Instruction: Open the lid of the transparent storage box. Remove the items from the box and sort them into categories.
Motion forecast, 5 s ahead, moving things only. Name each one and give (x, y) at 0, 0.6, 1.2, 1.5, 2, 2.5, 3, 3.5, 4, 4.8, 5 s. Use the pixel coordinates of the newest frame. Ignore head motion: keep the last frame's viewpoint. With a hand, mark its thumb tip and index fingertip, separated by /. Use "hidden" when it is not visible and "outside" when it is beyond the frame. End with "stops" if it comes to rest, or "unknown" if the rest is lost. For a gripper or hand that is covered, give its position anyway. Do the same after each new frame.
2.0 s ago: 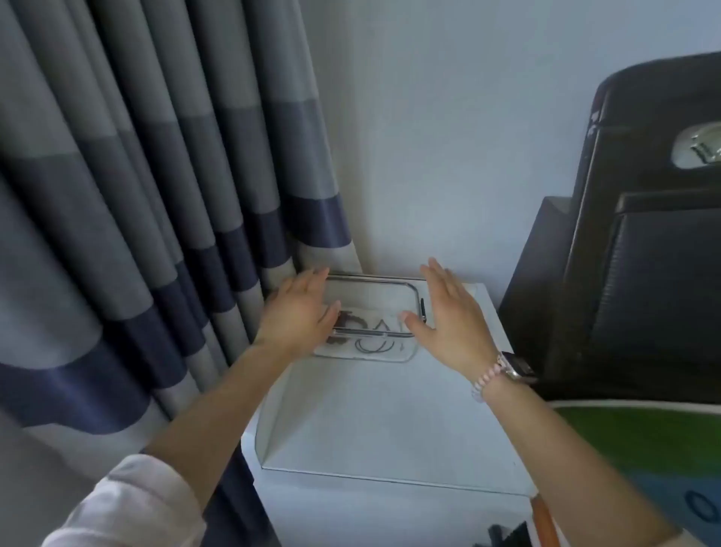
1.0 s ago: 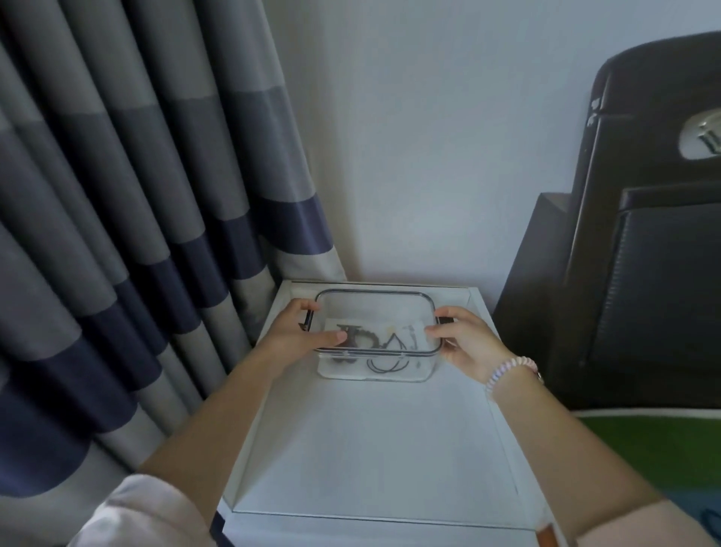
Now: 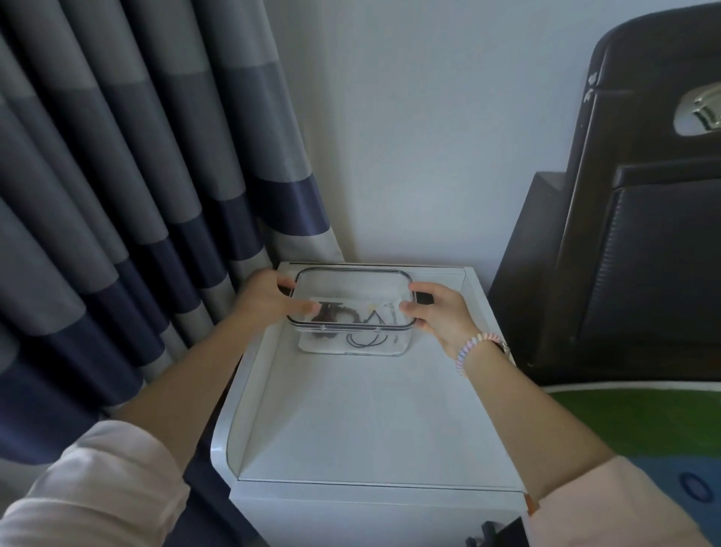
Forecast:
transparent lid with black rim and latches: (353, 298) (347, 281) (385, 402) (365, 403) (355, 408) stops
brown hair claw clip: (327, 320) (327, 320) (327, 320) (327, 320) (327, 320) (327, 320) (322, 326) (323, 303) (314, 393) (307, 391) (307, 391)
black cord bracelet with gold charm: (367, 330) (367, 330) (367, 330) (367, 330) (367, 330) (367, 330) (359, 337) (355, 305) (351, 416) (357, 411) (357, 411)
left hand: (321, 307)/(296, 290) (278, 288)/(275, 282) (332, 396)/(323, 397) (340, 410)/(317, 380) (323, 432)/(299, 395) (335, 306)/(319, 294) (341, 319)/(325, 319) (345, 292)/(328, 279) (341, 390)/(319, 365) (334, 307)/(327, 302) (340, 314)/(331, 301)
right hand: (398, 305)/(406, 287) (414, 295)/(419, 288) (435, 403)/(433, 397) (405, 413)/(407, 392) (390, 425)/(395, 392) (380, 294)/(379, 296) (363, 309)/(372, 313) (355, 284)/(360, 284) (347, 390)/(357, 386) (385, 313)/(385, 310) (381, 290)/(377, 292)

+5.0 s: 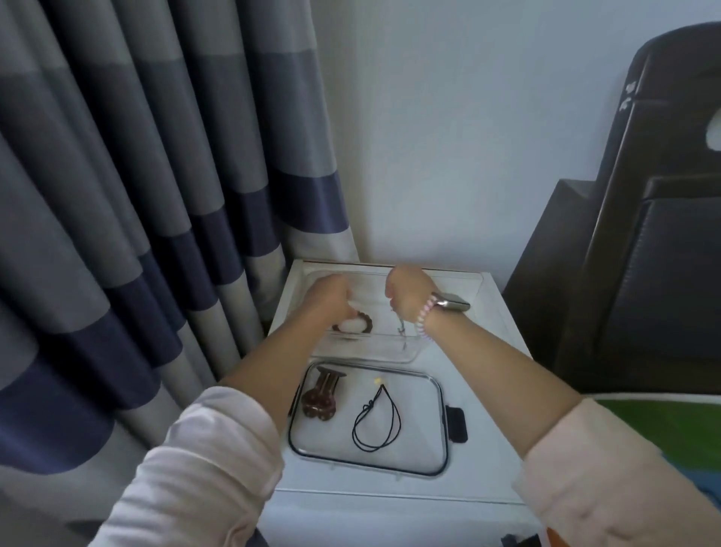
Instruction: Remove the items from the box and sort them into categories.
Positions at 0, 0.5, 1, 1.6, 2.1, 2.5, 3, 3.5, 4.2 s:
brown beaded bracelet: (353, 325) (354, 323) (355, 316) (350, 317) (348, 313) (368, 314) (360, 420) (357, 412) (358, 422)
silver chain bracelet: (401, 329) hidden hidden (396, 328) (401, 313) (413, 314) (428, 436) (419, 421) (421, 421)
left hand: (356, 316)/(346, 302) (342, 321)/(333, 310) (343, 305)/(344, 304) (335, 305)/(336, 306) (339, 299)/(339, 298) (361, 295)/(358, 287) (359, 393)/(359, 387) (360, 386)/(355, 381) (357, 389)/(352, 385)
right hand: (400, 293)/(394, 294) (393, 314)/(391, 312) (403, 296)/(397, 303) (409, 294)/(403, 302) (411, 296)/(395, 286) (417, 294)/(413, 264) (421, 412)/(414, 388) (420, 398)/(416, 384) (424, 399)/(429, 394)

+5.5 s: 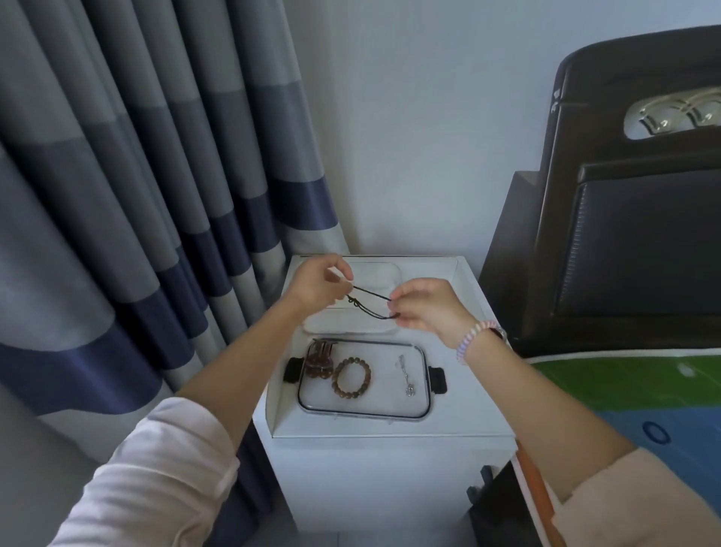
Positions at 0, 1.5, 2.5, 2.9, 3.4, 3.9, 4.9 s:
brown hair claw clip: (320, 360) (320, 360) (320, 360) (320, 360) (320, 360) (328, 361) (435, 310)
black cord bracelet with gold charm: (370, 302) (347, 307) stops
brown beaded bracelet: (351, 378) (350, 380) (350, 290) (352, 299) (352, 305) stops
left hand: (347, 290)/(348, 284) (355, 373)/(340, 357) (339, 296)/(344, 288) (344, 310)/(344, 301) (341, 297)/(335, 279) (312, 374)/(315, 373) (427, 324)/(438, 314)
right hand: (389, 310)/(391, 300) (363, 380)/(386, 369) (361, 295)/(359, 286) (363, 309)/(363, 300) (353, 287)/(358, 271) (329, 370)/(327, 371) (445, 321)/(431, 315)

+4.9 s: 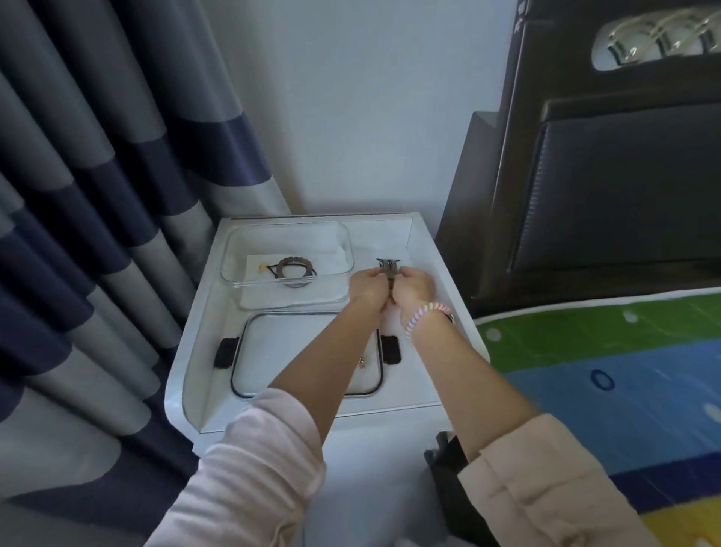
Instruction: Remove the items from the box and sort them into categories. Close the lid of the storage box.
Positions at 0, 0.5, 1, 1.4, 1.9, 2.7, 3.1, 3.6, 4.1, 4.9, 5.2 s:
transparent lid with black rim and latches: (308, 354) (308, 354) (308, 354) (308, 354) (308, 354) (312, 376) (322, 364) (285, 233) (287, 246) (324, 250) (322, 250)
silver chain bracelet: (363, 361) (363, 361) (353, 339) (390, 307) (408, 319) stops
left hand: (380, 288)/(392, 276) (370, 302)/(379, 294) (339, 325)/(344, 327) (368, 285)/(378, 290) (393, 307)/(399, 314) (267, 450)/(245, 366) (262, 417)/(256, 363) (220, 225)/(219, 235) (231, 237)/(212, 250) (268, 247)/(247, 257) (264, 241)/(253, 249)
right hand: (399, 284)/(384, 278) (392, 295)/(400, 286) (363, 360)/(371, 375) (403, 316)/(396, 320) (422, 336)/(415, 326) (364, 439)/(356, 360) (382, 374)/(372, 356) (349, 237)/(360, 243) (342, 246)/(358, 249) (376, 244)/(384, 249) (373, 245)/(383, 249)

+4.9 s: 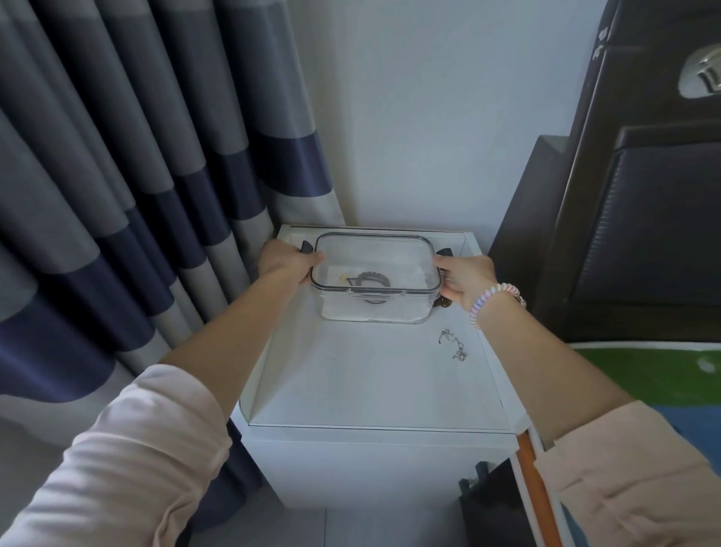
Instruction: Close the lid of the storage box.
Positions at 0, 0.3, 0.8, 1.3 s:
right hand: (427, 262)/(435, 267) (424, 262)/(434, 267) (428, 265)/(444, 261) (425, 266)/(442, 281)

